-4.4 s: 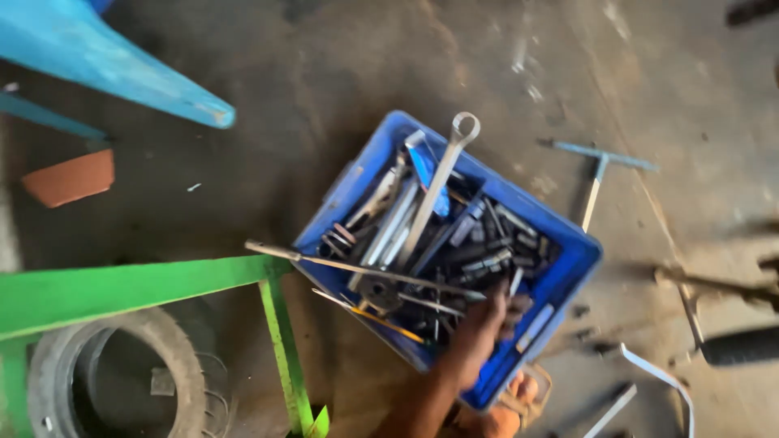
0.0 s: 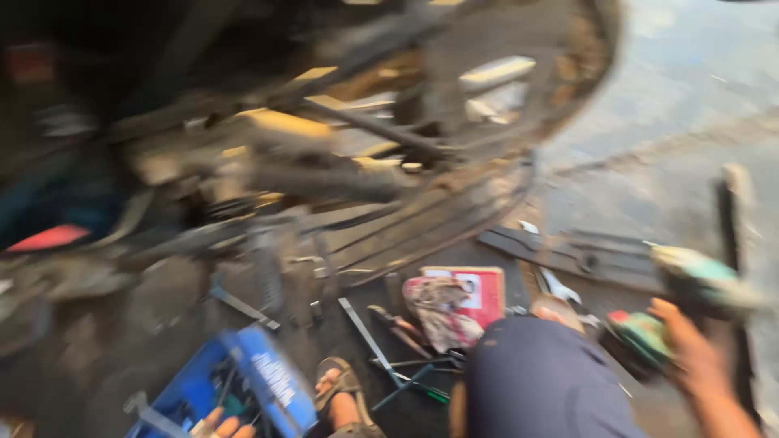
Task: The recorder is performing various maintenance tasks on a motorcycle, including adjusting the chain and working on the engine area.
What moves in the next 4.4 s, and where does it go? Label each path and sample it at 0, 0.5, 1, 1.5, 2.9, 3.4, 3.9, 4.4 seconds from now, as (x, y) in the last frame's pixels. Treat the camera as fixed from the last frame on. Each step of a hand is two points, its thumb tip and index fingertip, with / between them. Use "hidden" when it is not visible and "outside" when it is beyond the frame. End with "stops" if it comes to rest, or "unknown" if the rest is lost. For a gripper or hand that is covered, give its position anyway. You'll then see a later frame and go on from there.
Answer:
teal cordless impact wrench: (684, 298) hidden hidden hidden (112, 314) (130, 307) (118, 296) (113, 297)
metal socket with driver bit: hidden outside (43, 389) (73, 375) (80, 264) (102, 260) (98, 252) (98, 250)

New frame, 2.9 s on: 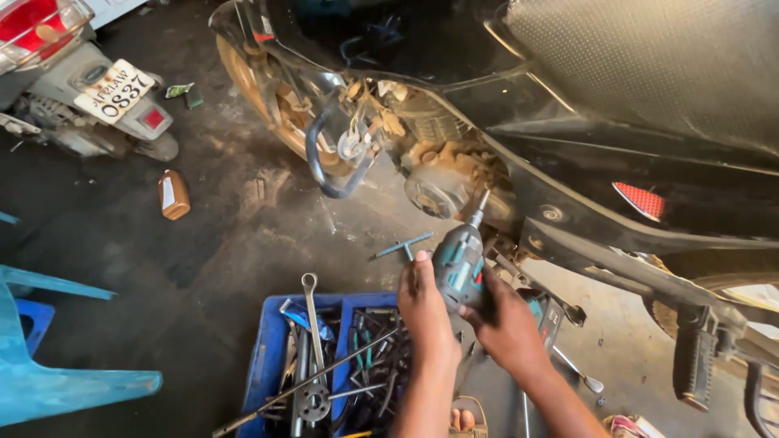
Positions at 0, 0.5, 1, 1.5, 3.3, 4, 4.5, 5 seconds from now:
teal cordless impact wrench: (461, 265) (454, 257) (457, 241) (461, 231) hidden (556, 361) (544, 354) (580, 341)
metal socket with driver bit: (480, 209) (472, 209) (480, 204) (486, 202) (476, 198) (482, 197) (478, 197) (471, 193)
left hand: (423, 255)/(438, 257) (418, 262)/(425, 257) (425, 243)/(429, 243) (415, 240)/(430, 234) (477, 206)/(462, 207) (484, 200)/(473, 214) (478, 202)/(473, 214) (476, 197)/(466, 208)
right hand: (461, 312)/(489, 267) (467, 299)/(488, 254) (476, 297)/(484, 254) (474, 297)/(482, 259) unknown

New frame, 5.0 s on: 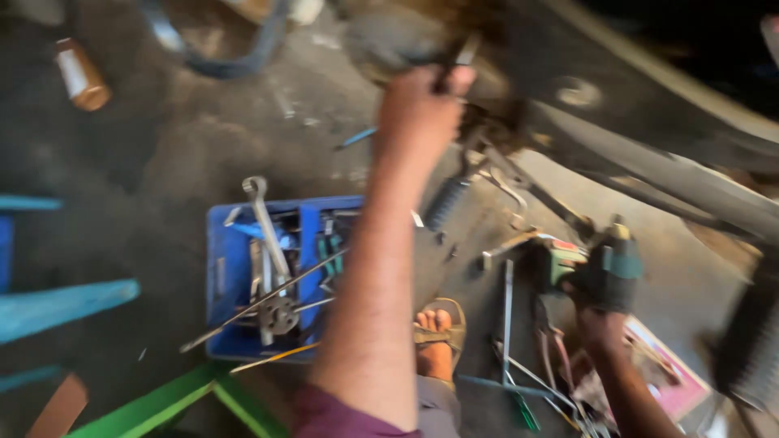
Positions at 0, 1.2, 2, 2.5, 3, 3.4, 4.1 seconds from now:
teal cordless impact wrench: (609, 270) (581, 293) stops
metal socket with driver bit: (461, 57) (470, 59) (491, 63) (491, 63) (491, 63) (491, 63) (467, 76)
steel hammer: (265, 290) (265, 290) (257, 265) (247, 262) (187, 274) (571, 161) (438, 168)
long thin socket rod: (265, 299) (265, 299) (265, 299) (273, 296) (309, 301) stops
left hand: (470, 64)/(454, 87) (464, 31)/(476, 94) (269, 278)/(255, 271) (267, 273)/(254, 280) (240, 280)/(229, 275) (417, 250)/(394, 239) (484, 57)/(469, 66)

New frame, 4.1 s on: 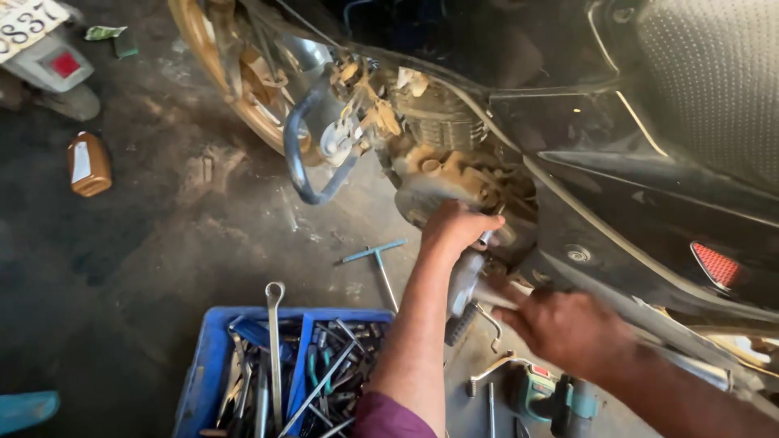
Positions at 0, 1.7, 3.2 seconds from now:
teal cordless impact wrench: (567, 404) (567, 404) (424, 300)
metal socket with driver bit: (489, 229) (493, 229) (514, 236)
left hand: (502, 221)/(487, 221) (490, 205)/(459, 220) (439, 314)/(459, 308)
right hand: (503, 314)/(495, 265) outside/(551, 432) (579, 402)/(592, 352)

